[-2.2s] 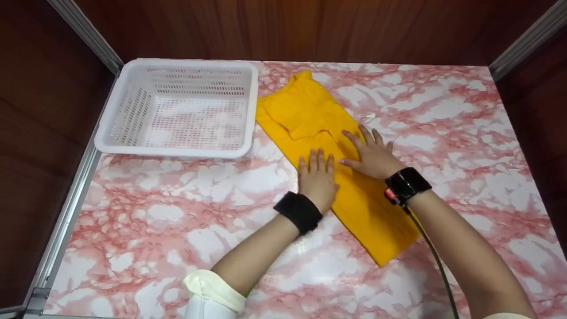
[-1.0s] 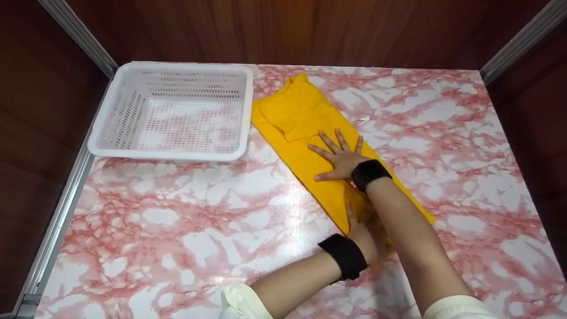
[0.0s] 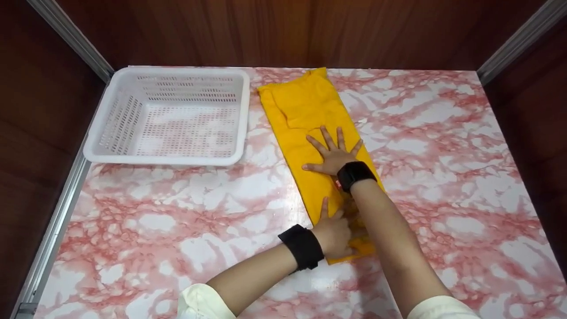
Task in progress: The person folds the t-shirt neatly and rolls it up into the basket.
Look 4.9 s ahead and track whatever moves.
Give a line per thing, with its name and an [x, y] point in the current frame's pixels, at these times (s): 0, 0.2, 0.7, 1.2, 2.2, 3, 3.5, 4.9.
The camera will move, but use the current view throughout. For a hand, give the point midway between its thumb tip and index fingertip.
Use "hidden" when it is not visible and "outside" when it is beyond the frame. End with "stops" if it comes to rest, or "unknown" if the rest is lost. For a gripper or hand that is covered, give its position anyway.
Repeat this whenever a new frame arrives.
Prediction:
yellow t-shirt: [326, 158] [323, 157] [324, 156] [325, 153] [326, 156] [326, 156] [326, 156] [325, 135]
left hand: [364, 243] [365, 239] [349, 237] [336, 232] [341, 233] [301, 233] [307, 224] [307, 167]
right hand: [310, 149] [310, 146] [310, 140] [311, 134] [326, 161] [347, 232] [350, 223] [358, 169]

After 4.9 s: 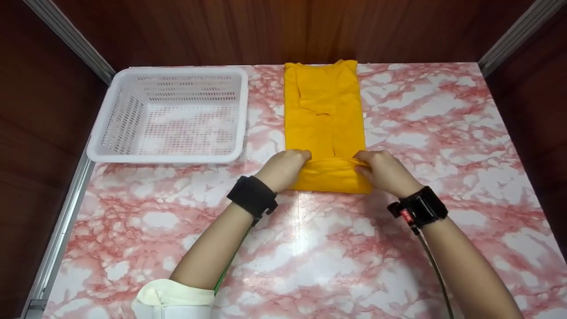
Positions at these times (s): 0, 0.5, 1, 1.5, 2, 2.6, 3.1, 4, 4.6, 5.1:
yellow t-shirt: [324, 130] [324, 125] [324, 125] [324, 124] [324, 125] [323, 136] [322, 150] [321, 176] [321, 164] [322, 161]
left hand: [307, 162] [303, 140] [325, 173] [319, 170] [313, 168] [313, 183] [311, 200] [306, 230] [306, 198] [301, 167]
right hand: [358, 163] [353, 141] [339, 169] [343, 165] [346, 162] [346, 178] [346, 194] [350, 228] [353, 204] [355, 174]

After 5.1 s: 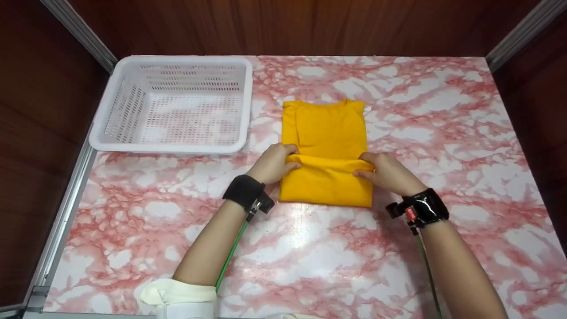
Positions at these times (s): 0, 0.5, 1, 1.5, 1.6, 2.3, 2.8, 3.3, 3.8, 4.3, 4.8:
yellow t-shirt: [325, 154] [324, 152] [324, 151] [324, 150] [324, 150] [324, 167] [324, 183] [324, 194] [324, 190] [327, 185] [325, 174]
right hand: [359, 167] [346, 172] [340, 184] [345, 177] [346, 178] [348, 198] [349, 217] [350, 229] [363, 213] [364, 176] [360, 154]

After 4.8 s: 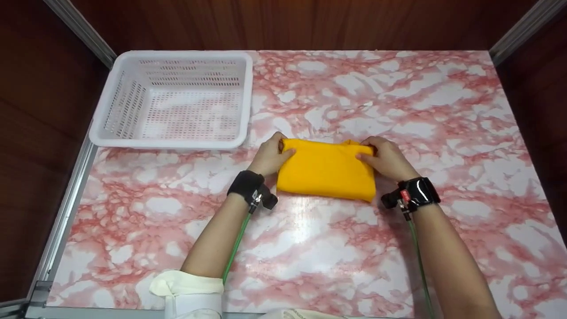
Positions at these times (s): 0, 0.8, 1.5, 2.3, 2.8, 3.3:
yellow t-shirt: [326, 169] [325, 167] [324, 169] [292, 163] [227, 121] [193, 102]
left hand: [296, 145] [290, 147] [293, 148] [258, 138] [189, 95] [160, 79]
right hand: [361, 149] [368, 152] [362, 149] [336, 140] [273, 98] [229, 87]

